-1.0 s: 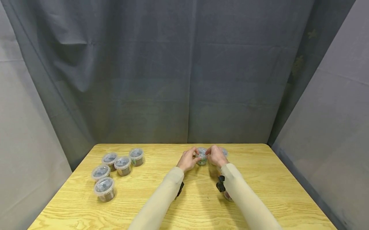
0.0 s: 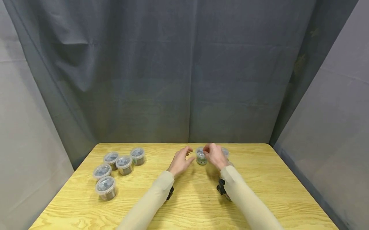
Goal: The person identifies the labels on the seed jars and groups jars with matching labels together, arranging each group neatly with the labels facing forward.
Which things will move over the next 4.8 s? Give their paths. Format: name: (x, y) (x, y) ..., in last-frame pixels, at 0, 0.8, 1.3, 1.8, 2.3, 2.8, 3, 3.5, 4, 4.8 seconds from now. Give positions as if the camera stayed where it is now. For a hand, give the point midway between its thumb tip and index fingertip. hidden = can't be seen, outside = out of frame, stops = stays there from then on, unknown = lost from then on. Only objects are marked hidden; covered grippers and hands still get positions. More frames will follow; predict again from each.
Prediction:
seed jar with purple label: (106, 188) (106, 188) (106, 188) (106, 188) (106, 188) (106, 188) (108, 187) (107, 187) (117, 184) (146, 170)
left hand: (199, 152) (180, 159) (168, 168) (150, 175) (129, 177) (118, 182) (118, 185) (114, 190) (121, 187) (151, 171)
right hand: (208, 151) (191, 160) (179, 169) (166, 178) (149, 187) (131, 183) (127, 186) (124, 190) (131, 183) (158, 169)

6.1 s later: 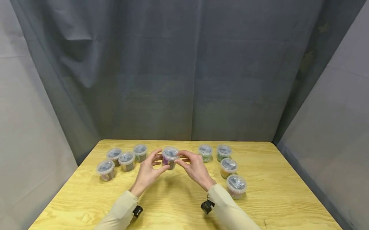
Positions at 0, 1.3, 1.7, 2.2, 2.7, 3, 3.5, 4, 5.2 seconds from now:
seed jar with purple label: (170, 158) (179, 157) (180, 158) (182, 158) (186, 158) (188, 159) (190, 159) (191, 160) (194, 160)
left hand: (172, 156) (181, 159) (183, 160) (184, 160) (189, 160) (190, 160) (193, 161) (194, 162) (197, 164)
right hand: (181, 156) (189, 154) (190, 155) (193, 155) (196, 156) (199, 157) (200, 158) (201, 159) (204, 159)

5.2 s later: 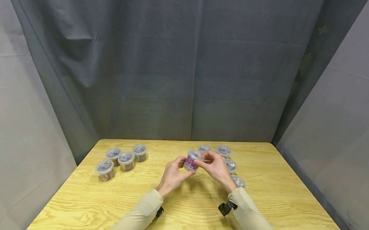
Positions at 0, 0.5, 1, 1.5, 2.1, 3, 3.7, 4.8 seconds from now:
seed jar with purple label: (193, 160) (197, 164) (205, 174) (209, 182) (210, 185) stops
left hand: (197, 164) (202, 165) (207, 171) (210, 183) (212, 186) (212, 182) (190, 170) (153, 165)
right hand: (203, 160) (208, 165) (215, 174) (219, 183) (221, 187) (216, 177) (198, 170) (167, 170)

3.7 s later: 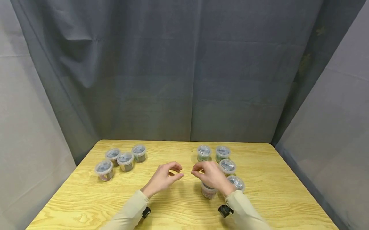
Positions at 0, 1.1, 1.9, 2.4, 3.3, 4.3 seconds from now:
seed jar with orange label: (126, 162) (126, 162) (126, 162) (126, 162) (130, 165) (150, 163)
left hand: (189, 170) (152, 165) (134, 161) (130, 161) (136, 166) (154, 164)
right hand: (197, 171) (167, 171) (148, 166) (138, 164) (143, 164) (158, 161)

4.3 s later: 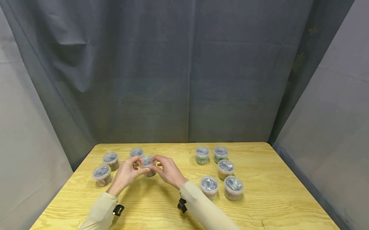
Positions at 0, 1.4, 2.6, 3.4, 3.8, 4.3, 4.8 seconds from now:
seed jar with orange label: (148, 165) (165, 155) (170, 157) (173, 157) stops
left hand: (152, 166) (168, 157) (174, 158) (177, 158) stops
right hand: (156, 164) (176, 152) (180, 154) (183, 153) (183, 152) (184, 154) (186, 154)

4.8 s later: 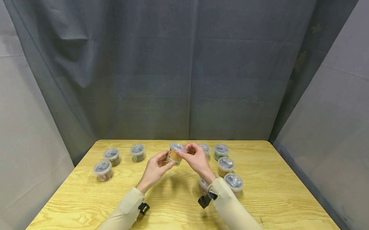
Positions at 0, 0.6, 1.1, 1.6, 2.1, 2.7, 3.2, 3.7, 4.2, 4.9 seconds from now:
seed jar with orange label: (176, 154) (178, 155) (181, 156) (187, 160) (196, 161) (204, 162) (205, 165) stops
left hand: (178, 155) (180, 157) (184, 157) (191, 155) (199, 158) (206, 162) (207, 166) (208, 166) (207, 166) (200, 160)
right hand: (186, 151) (188, 153) (192, 154) (197, 159) (205, 161) (212, 164) (213, 167) (213, 167) (213, 167) (208, 161)

